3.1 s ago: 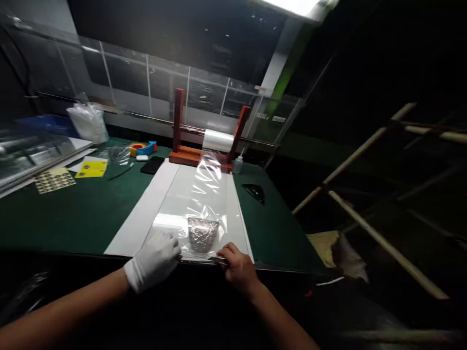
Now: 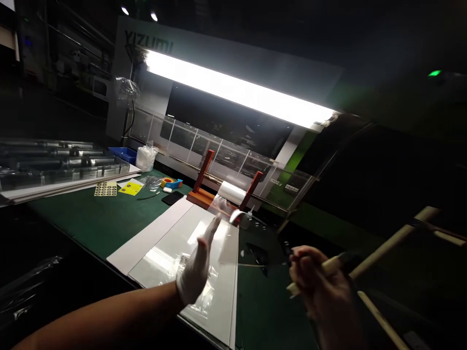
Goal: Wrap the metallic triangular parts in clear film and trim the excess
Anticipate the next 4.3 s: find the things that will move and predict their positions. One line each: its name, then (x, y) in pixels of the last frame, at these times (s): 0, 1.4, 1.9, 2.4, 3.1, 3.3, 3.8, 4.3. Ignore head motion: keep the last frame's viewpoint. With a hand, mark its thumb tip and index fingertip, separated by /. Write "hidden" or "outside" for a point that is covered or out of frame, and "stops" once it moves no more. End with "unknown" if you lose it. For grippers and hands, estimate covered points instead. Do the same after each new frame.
smoky triangular part: (252, 243) (212, 250) (203, 250) (202, 251) (201, 254) (200, 255) (199, 253) (203, 254)
wooden-handled trimming knife: hidden (260, 274) (246, 271) (246, 272) (245, 273) (244, 273) (243, 267) (251, 268)
left hand: (202, 246)/(221, 221) (172, 223)/(202, 214) (168, 226)/(193, 223) (165, 229)/(194, 223) (164, 233)/(192, 225) (165, 232)/(191, 225) (161, 234)/(191, 226) (185, 252)/(196, 227)

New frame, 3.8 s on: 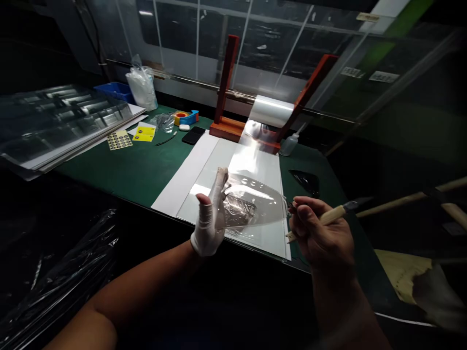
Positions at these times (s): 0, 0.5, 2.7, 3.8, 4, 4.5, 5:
smoky triangular part: (253, 203) (257, 203) (263, 260) (258, 258) (259, 257) (263, 254) (272, 262)
wooden-handled trimming knife: (332, 215) (353, 217) (449, 286) (282, 247) (283, 246) (288, 254) (300, 266)
left hand: (192, 190)/(229, 169) (237, 211)/(237, 169) (276, 253)/(281, 223) (276, 290)/(269, 224) (279, 287)/(269, 222) (280, 284)/(272, 226) (284, 292)/(271, 219)
right hand: (299, 205)/(297, 200) (305, 207)/(299, 205) (438, 272)/(432, 279) (252, 298)/(281, 247) (253, 292)/(283, 253) (260, 305)/(290, 270) (294, 286)/(283, 232)

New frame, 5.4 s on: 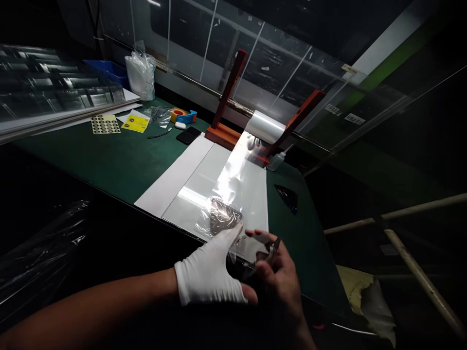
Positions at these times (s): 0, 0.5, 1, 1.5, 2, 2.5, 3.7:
smoky triangular part: (223, 217) (223, 217) (223, 217) (223, 217) (223, 217) (223, 217) (225, 230)
smoky triangular part: (250, 252) (238, 186) (236, 189) stops
wooden-handled trimming knife: (269, 255) (251, 226) (241, 209) (234, 198) (233, 199) (259, 229) (232, 255)
left hand: (259, 297)/(253, 226) (211, 249)/(210, 223) (201, 251)/(203, 225) (212, 200)/(215, 187) (210, 201)/(215, 189) (214, 194)/(217, 187) (213, 238)/(202, 246)
right hand: (260, 259)/(256, 233) (230, 168)/(243, 178) (234, 168)/(247, 179) (233, 198)/(232, 198) (233, 199)/(231, 201) (253, 227)/(253, 220) (227, 255)/(224, 237)

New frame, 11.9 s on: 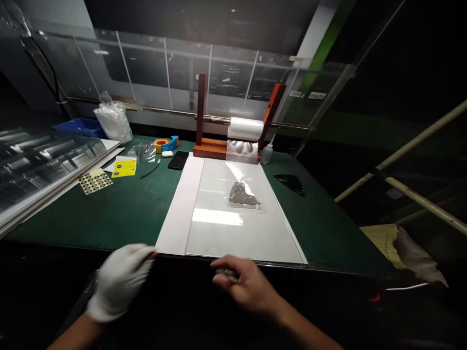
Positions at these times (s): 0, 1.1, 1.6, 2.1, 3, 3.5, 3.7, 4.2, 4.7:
smoky triangular part: (243, 195) (249, 191) (248, 192) (268, 257) (260, 216) (243, 216) (240, 214) (246, 219) (246, 219)
wooden-handled trimming knife: (228, 275) (259, 205) (265, 204) (302, 281) (296, 207) (263, 197) (260, 194) (312, 191) (312, 191)
roll of clear film: (245, 129) (256, 127) (251, 127) (257, 129) (246, 129) stops
left hand: (175, 241)/(176, 240) (230, 199)/(229, 191) (227, 196)/(226, 200) (232, 260)/(239, 260) (239, 222)/(233, 212) (227, 221)/(217, 202) (226, 219)/(214, 200) (236, 224)/(215, 209) (221, 212)/(213, 208)
right hand: (216, 278)/(212, 268) (265, 205)/(259, 203) (267, 203)/(261, 203) (302, 265)/(287, 264) (284, 209)/(286, 217) (255, 201)/(260, 206) (255, 202)/(263, 201) (304, 192)/(308, 196) (305, 191)/(308, 194)

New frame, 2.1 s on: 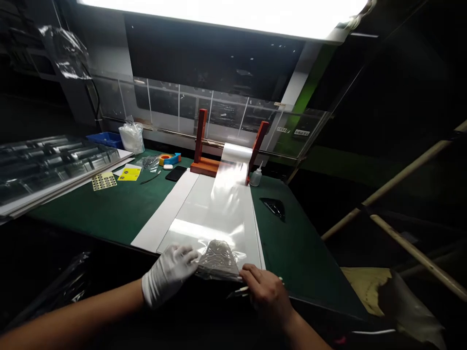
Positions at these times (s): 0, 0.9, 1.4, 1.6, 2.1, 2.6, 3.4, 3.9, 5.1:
smoky triangular part: (218, 260) (223, 226) (217, 228) (214, 226) (219, 231) (219, 231) (230, 225) (227, 248) (193, 243)
smoky triangular part: (274, 207) (274, 207) (274, 207) (274, 207) (274, 206) (275, 206) (278, 182) (264, 162) (223, 227)
wooden-handled trimming knife: (246, 289) (254, 222) (239, 214) (237, 211) (290, 216) (290, 216) (301, 196) (342, 187) (279, 232)
left hand: (192, 260)/(198, 262) (206, 229)/(207, 222) (200, 229)/(198, 212) (200, 227)/(195, 210) (206, 232)/(194, 218) (193, 218)/(189, 215) (233, 223)/(229, 219) (228, 248)/(225, 244) (156, 194)/(193, 184)
right hand: (249, 273)/(238, 272) (243, 222)/(247, 230) (232, 217)/(235, 221) (232, 217)/(238, 218) (282, 216)/(286, 221) (283, 215)/(286, 218) (292, 189)/(291, 193) (310, 174)/(310, 169) (254, 232)/(256, 229)

